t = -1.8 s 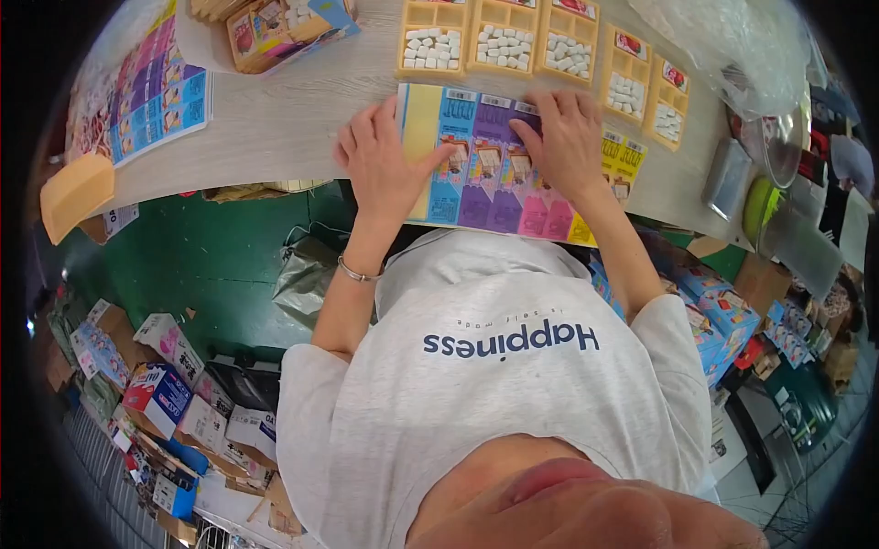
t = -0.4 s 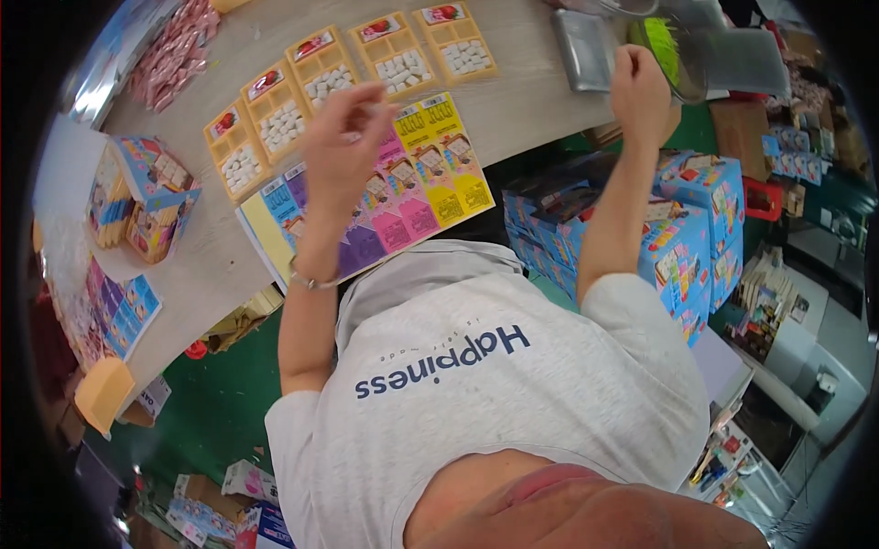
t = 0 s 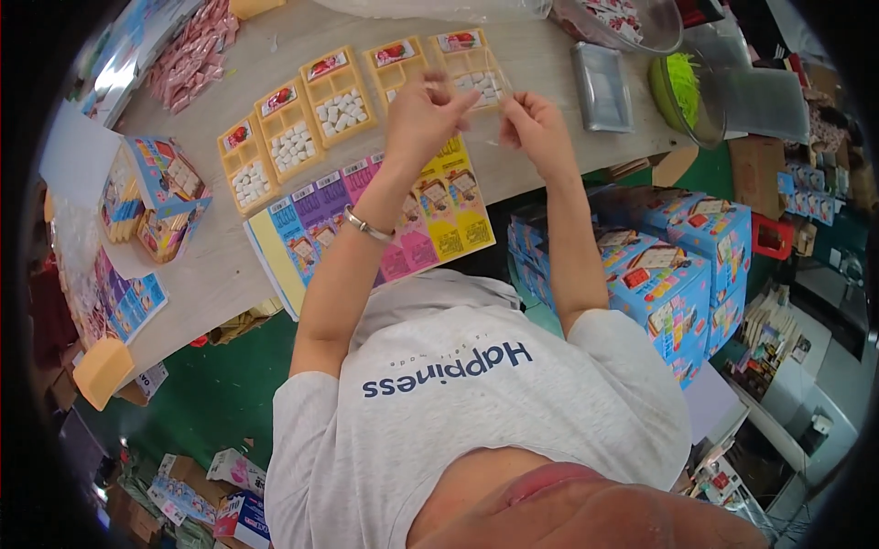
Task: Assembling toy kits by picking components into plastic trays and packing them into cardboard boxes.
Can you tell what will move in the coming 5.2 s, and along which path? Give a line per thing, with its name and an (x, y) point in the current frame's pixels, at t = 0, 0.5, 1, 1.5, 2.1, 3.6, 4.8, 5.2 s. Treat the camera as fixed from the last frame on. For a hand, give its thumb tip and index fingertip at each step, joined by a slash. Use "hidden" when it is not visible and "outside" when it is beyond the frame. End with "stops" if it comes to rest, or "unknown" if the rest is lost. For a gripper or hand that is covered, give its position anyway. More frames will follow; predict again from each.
yellow candy tray: (338, 97) (338, 97) (338, 97) (338, 97) (338, 97) (338, 97) (333, 77) (337, 78)
yellow candy tray: (468, 70) (490, 76) (480, 78) (481, 78) (499, 93) stops
clear plastic lid: (481, 93) (489, 77) (479, 79) (481, 78) (498, 91) stops
clear plastic lid: hidden hidden (598, 85) (597, 85) (603, 86) (405, 71) (414, 75) (414, 75)
clear plastic lid: hidden hidden hidden hidden hidden (597, 84) (332, 77) (337, 78)
left hand: (474, 94)/(446, 82) (497, 83)/(493, 39) (543, 147)/(522, 84) (549, 129)/(528, 71) (530, 140)/(519, 97) (453, 116)/(416, 68) (384, 88)/(359, 53) (409, 102)/(364, 59)
right hand: (505, 98)/(497, 109) (500, 81)/(508, 73) (589, 91)/(590, 94) (589, 84)/(590, 89) (625, 84)/(628, 87) (590, 84)/(590, 87) (394, 74)/(404, 60) (588, 81)/(594, 84)

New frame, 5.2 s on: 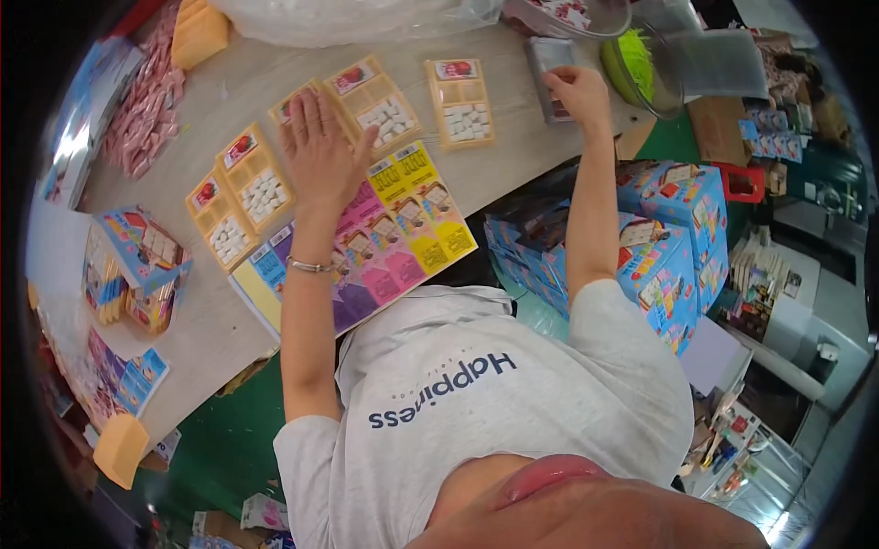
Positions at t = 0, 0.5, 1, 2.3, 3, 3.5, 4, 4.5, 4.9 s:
yellow candy tray: (254, 178) (254, 178) (254, 178) (255, 153) (259, 169) stops
yellow candy tray: (295, 117) (311, 132) stops
clear plastic lid: (295, 117) (311, 128) (311, 128) (311, 128) hidden hidden hidden hidden hidden
clear plastic lid: (554, 75) (556, 77) (250, 179) (256, 154) (256, 191) hidden hidden hidden hidden
clear plastic lid: hidden hidden hidden (558, 76) (417, 128) (223, 218) (224, 227) hidden hidden
blue label strip: (271, 268) (271, 268) (271, 268) (271, 268) (271, 268) (271, 268) (271, 268) (271, 268) (310, 309)
colorful label sheet: (357, 244) (357, 244) (357, 244) (357, 244) (357, 244) (357, 244) (357, 244) (351, 265) (355, 258)
left hand: (371, 129)/(319, 92) (397, 138)/(372, 100) (263, 183)/(248, 171) (292, 165)/(266, 134) (398, 171)/(377, 140) (208, 214)/(192, 215) (260, 263)/(221, 261) (260, 281)/(264, 270) (259, 275)/(270, 266)
right hand: (544, 75)/(550, 76) (570, 71)/(576, 73) (285, 168)/(292, 174) (550, 79)/(552, 79) (484, 119)/(474, 133) (241, 218)/(249, 198) (302, 240)/(286, 221) (280, 263)/(268, 254) (292, 270)/(273, 278)

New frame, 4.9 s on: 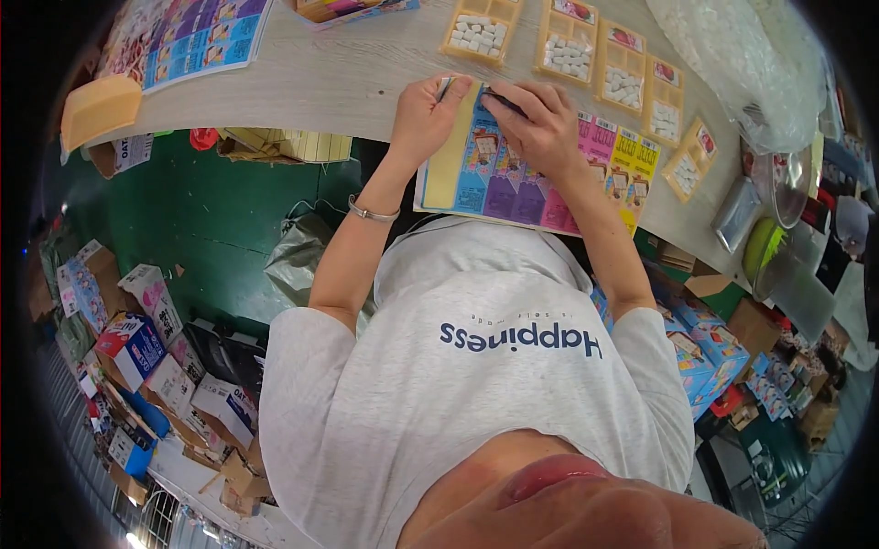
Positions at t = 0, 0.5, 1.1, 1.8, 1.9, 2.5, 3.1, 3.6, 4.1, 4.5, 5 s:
yellow candy tray: (482, 25) (482, 25) (482, 25) (482, 25) (482, 25) (486, 25) (492, 28) (557, 55) (547, 86) (534, 177) (528, 197)
blue label strip: (479, 151) (482, 158) (501, 85) (491, 5) (491, 7) (493, 8) (500, 17) (561, 50) (584, 110) (571, 161) (560, 187)
left hand: (470, 81)/(473, 87) (474, 76)/(472, 80) (414, 45)/(466, 35) outside (469, 0)/outside (476, 10)/(440, 4) (479, 18)/(471, 12) (480, 36)/(463, 20) (517, 113)/(524, 76) (524, 173)/(532, 159) (521, 204)/(516, 173)
right hand: (499, 111)/(488, 97) (521, 143)/(516, 137) (566, 67)/(581, 60) (528, 13)/(544, 7) (526, 13)/(544, 7) (513, 16)/(548, 3) (537, 25)/(555, 11) (584, 68)/(587, 56) (579, 122)/(584, 106) (586, 169)/(582, 159) (565, 175)/(562, 150)

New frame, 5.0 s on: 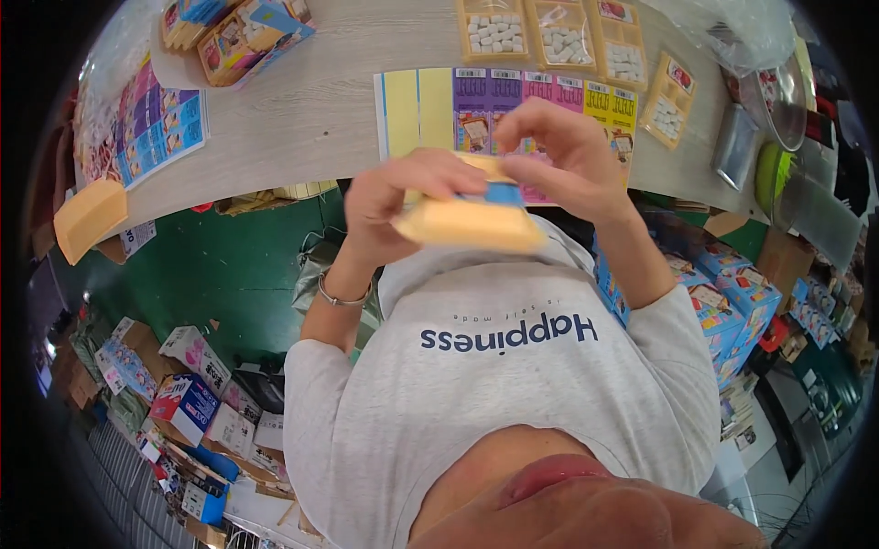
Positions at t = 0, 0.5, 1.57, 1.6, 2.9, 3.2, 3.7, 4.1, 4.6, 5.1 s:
yellow candy tray: (471, 209) (302, 104) (310, 97) stops
yellow candy tray: (493, 23) (493, 23) (493, 23) (493, 23) (493, 23) (437, 25) (444, 25) (471, 29) (463, 45) (492, 197)
blue label strip: (494, 194) (295, 88) stops
purple label strip: (471, 117) (471, 117) (455, 154) (455, 158) (434, 3) (439, 5) (445, 8) (464, 19) (502, 62) (509, 175)
colorful label sheet: (505, 135) (504, 137) (499, 153) (500, 151) (493, 138) stops
left hand: (462, 220)/(444, 193) (285, 92)/(266, 81) (446, 81)/(440, 78) (445, 81)/(438, 78) (419, 7)/(408, 20) (422, 9)/(406, 21) (433, 17)/(412, 13) (440, 32)/(413, 10) (446, 78)/(437, 48) (475, 167)/(487, 171)
right hand: (503, 174)/(495, 148) (533, 98)/(538, 74) (483, 108)/(473, 97) (489, 122)/(480, 112) (491, 1)/outside (474, 10)/outside (470, 16)/outside (503, 35)/(503, 11) (501, 86)/(502, 69) (524, 191)/(512, 161)

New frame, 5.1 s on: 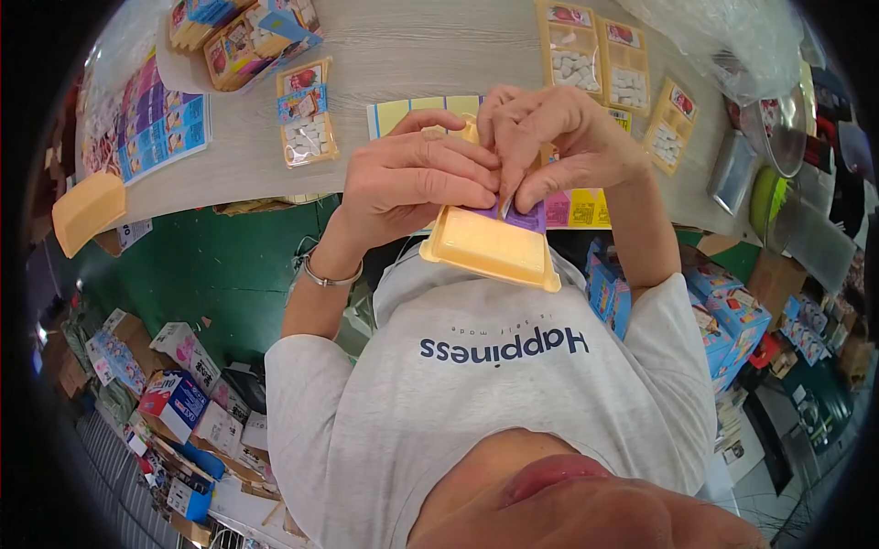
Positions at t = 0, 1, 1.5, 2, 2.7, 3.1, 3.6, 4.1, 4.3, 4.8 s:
yellow candy tray: (492, 226) (304, 112) stops
yellow candy tray: (571, 49) (530, 32) (490, 29) (490, 29) (490, 29) (490, 29) (494, 28) (510, 32) (513, 35) (524, 64)
purple label strip: (511, 211) (305, 95) (293, 100) stops
purple label strip: (502, 169) (502, 169) (501, 168) (500, 165) (499, 62) (491, 17) (495, 21) (505, 19) (507, 20) (515, 63)
left hand: (476, 196)/(488, 201) (300, 107)/(279, 80) (476, 113)/(463, 95) (475, 99)/(471, 96) (449, 52)/(474, 38) (473, 20)/(453, 25) (472, 24)/(443, 25) (489, 20)/(456, 13) (495, 25)/(457, 12) (486, 68)/(477, 32)
right hand: (524, 224)/(513, 191) (540, 65)/(540, 28) (499, 111)/(490, 89) (507, 116)/(489, 102) (562, 32)/(580, 19) (526, 4)/outside (511, 15)/outside (519, 17)/outside (521, 18)/outside (551, 74)/(542, 57)

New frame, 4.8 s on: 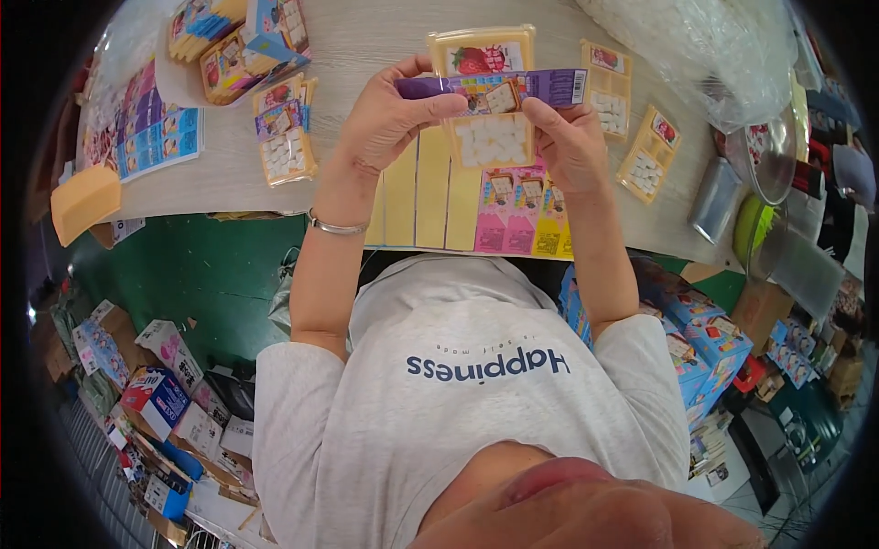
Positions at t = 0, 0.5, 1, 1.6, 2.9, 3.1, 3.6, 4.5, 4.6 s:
yellow candy tray: (486, 99) (465, 114) (451, 239) (469, 279) (272, 121) (275, 112) (266, 143) stops
yellow candy tray: (607, 91) (607, 91) (607, 91) (607, 91) (600, 85) (559, 61) (527, 62) stops
purple label strip: (490, 92) (491, 129) (474, 218) (472, 265) (268, 128) (274, 108) (266, 134) stops
pink label strip: (494, 203) (494, 203) (494, 203) (494, 203) (494, 203) (494, 203) (494, 192) (602, 365) (589, 214)
left hand: (457, 99)/(453, 61) (435, 134)/(413, 109) (434, 221)/(435, 215) (452, 278)/(449, 262) (303, 124)/(247, 114) (320, 116)/(260, 98) (484, 129)/(475, 118) (481, 123)/(472, 111) (491, 113)/(490, 97)
right hand: (523, 104)/(516, 87) (505, 144)/(512, 124) (538, 222)/(529, 206) (473, 265)/(477, 213) (587, 105)/(605, 82) (546, 88)/(567, 62) (506, 142)/(495, 124) (694, 271)/(709, 255) (646, 166)/(669, 167)

